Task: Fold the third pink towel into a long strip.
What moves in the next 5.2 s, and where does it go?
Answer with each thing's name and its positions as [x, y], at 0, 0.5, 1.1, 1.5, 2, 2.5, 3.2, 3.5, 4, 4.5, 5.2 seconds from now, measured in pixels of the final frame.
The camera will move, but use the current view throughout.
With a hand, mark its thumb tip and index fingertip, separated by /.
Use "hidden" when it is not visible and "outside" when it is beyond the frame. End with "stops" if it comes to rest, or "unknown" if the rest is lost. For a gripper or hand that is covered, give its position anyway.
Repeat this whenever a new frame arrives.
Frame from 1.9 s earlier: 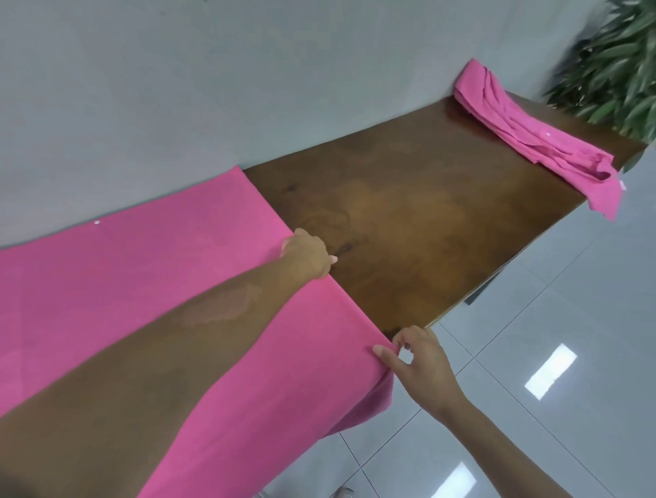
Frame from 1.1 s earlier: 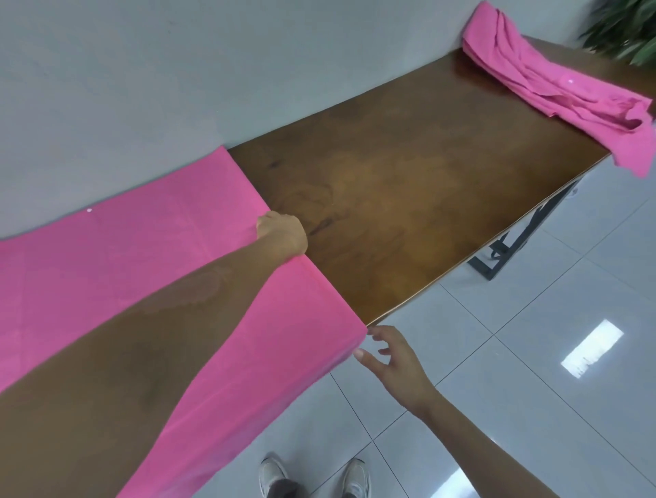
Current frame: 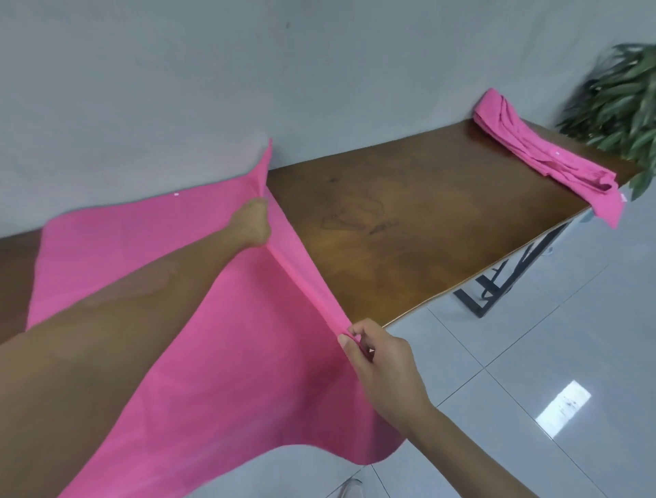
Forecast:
pink towel: [215, 323] [93, 383] [131, 347] [137, 335] [149, 302] [142, 287] [132, 284] [133, 277] [132, 274] [125, 279] [99, 336]
left hand: [255, 227]/[257, 203] [61, 260]/[70, 212] outside [43, 285]/[42, 269] [107, 246]/[118, 230] [127, 214]/[127, 217] [49, 216]/[37, 227] [37, 229]/[31, 236] [50, 224]/[33, 224] [42, 226]/[28, 233] outside
right hand: [342, 337]/[349, 352] [60, 470]/[63, 493] outside/[0, 495] [112, 350]/[88, 355] [180, 270]/[171, 268] [193, 218]/[180, 211] [173, 197]/[176, 193] [162, 185]/[177, 185] [167, 191]/[174, 189] [175, 203]/[183, 200] [208, 235]/[209, 227]

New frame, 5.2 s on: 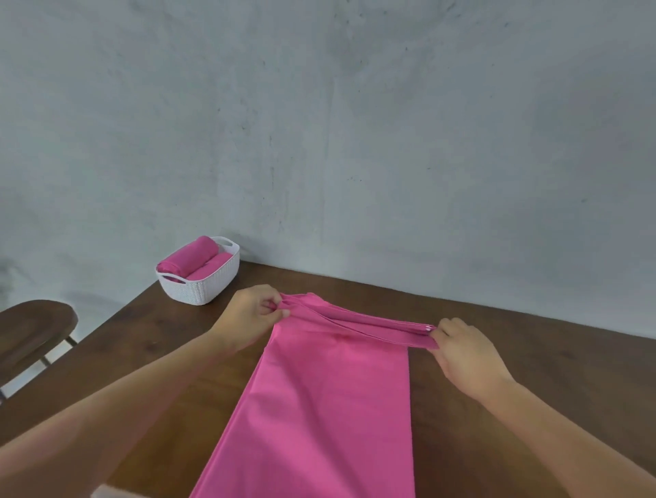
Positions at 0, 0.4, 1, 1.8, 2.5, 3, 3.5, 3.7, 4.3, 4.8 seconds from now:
pink towel: [328, 395] outside outside hidden hidden outside outside outside outside outside
left hand: [287, 314]/[280, 315] outside outside outside outside outside outside outside [382, 453]/[382, 475] [387, 417]/[396, 419]
right hand: [435, 357]/[440, 352] outside outside outside unknown

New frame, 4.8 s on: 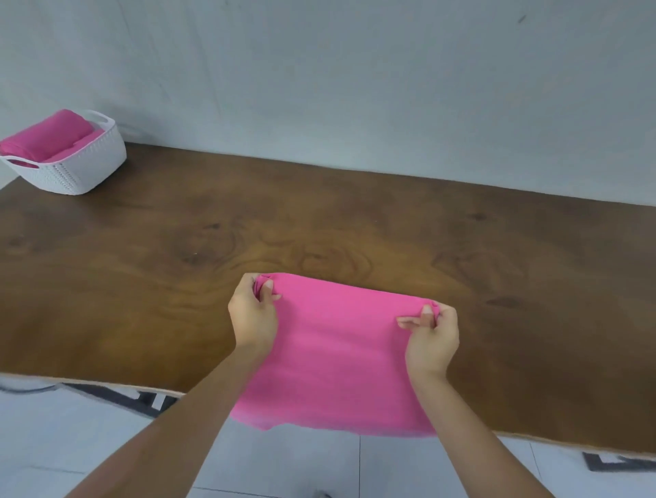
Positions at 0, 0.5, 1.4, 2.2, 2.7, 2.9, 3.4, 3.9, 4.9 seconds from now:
pink towel: [340, 365] [342, 315] [342, 248] [336, 271] [332, 275] [334, 279] [337, 300] [335, 316] [289, 312]
left hand: [264, 282]/[271, 283] [280, 221]/[286, 224] [308, 159]/[302, 149] [348, 196]/[353, 187] [388, 240]/[419, 258] [398, 245]/[415, 261] [416, 264]/[407, 251] [391, 253]/[402, 234] [290, 227]/[312, 201]
right hand: [432, 309]/[426, 306] [414, 240]/[409, 237] [401, 174]/[401, 169] [380, 258]/[396, 248] [410, 337]/[423, 343] [420, 362]/[427, 384] [422, 400]/[428, 433] [399, 443]/[428, 460] outside/[212, 479]

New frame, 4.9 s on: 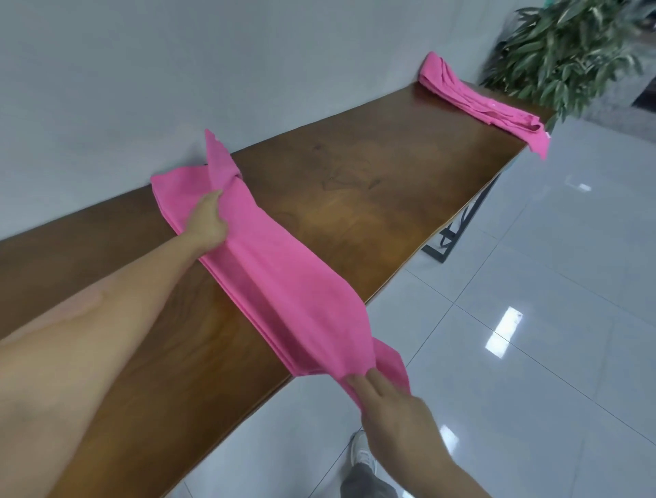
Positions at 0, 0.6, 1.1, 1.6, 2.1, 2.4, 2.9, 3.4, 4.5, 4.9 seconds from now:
pink towel: [282, 277] [274, 286] [279, 292] [274, 280] [281, 276] [281, 276] [265, 274] [254, 262] [250, 260] [244, 248]
left hand: [216, 226]/[214, 195] [322, 281]/[296, 259] [322, 283]/[297, 262] [321, 283]/[298, 262] [323, 282]/[299, 262] [302, 269]/[289, 262] [201, 197]/[196, 205] [197, 159]/[198, 170] [166, 181]/[152, 185] [178, 170]/[170, 171]
right hand: [379, 438]/[350, 391] [377, 340]/[371, 331] [395, 380]/[383, 389] [366, 377]/[371, 381] [387, 314]/[382, 318] [366, 257]/[361, 262] [323, 219]/[314, 221] [312, 203]/[305, 204] [302, 201]/[295, 201] [310, 200]/[303, 201]

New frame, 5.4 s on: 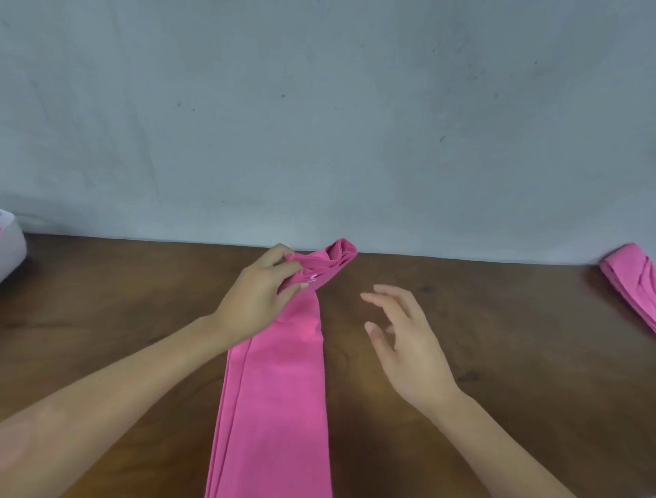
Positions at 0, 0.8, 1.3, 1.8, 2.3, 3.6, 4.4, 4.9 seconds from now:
pink towel: [279, 375] outside outside outside hidden hidden hidden hidden
left hand: [303, 284]/[300, 282] [384, 475]/[388, 461] outside outside unknown
right hand: [373, 324]/[364, 298] [454, 432]/[446, 409] outside outside unknown

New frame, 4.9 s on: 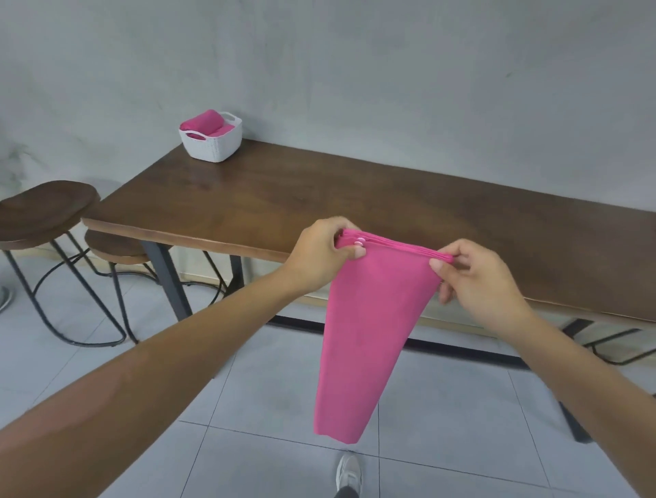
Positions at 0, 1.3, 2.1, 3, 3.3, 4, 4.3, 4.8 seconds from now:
pink towel: [369, 329] [407, 265] [388, 217] [384, 206] [384, 215] [398, 226] [417, 224] [436, 221]
left hand: [362, 250]/[359, 238] [386, 225]/[389, 226] [376, 171]/[377, 170] [391, 163]/[392, 162] [403, 180]/[405, 179] [396, 183]/[393, 174] [388, 180]/[376, 170] [413, 201]/[399, 189]
right hand: [435, 263]/[437, 267] [431, 227]/[425, 230] [407, 174]/[406, 175] [405, 186]/[405, 179] [405, 209]/[410, 205] [423, 221]/[431, 229] [436, 215]/[451, 223] [448, 205]/[458, 212]

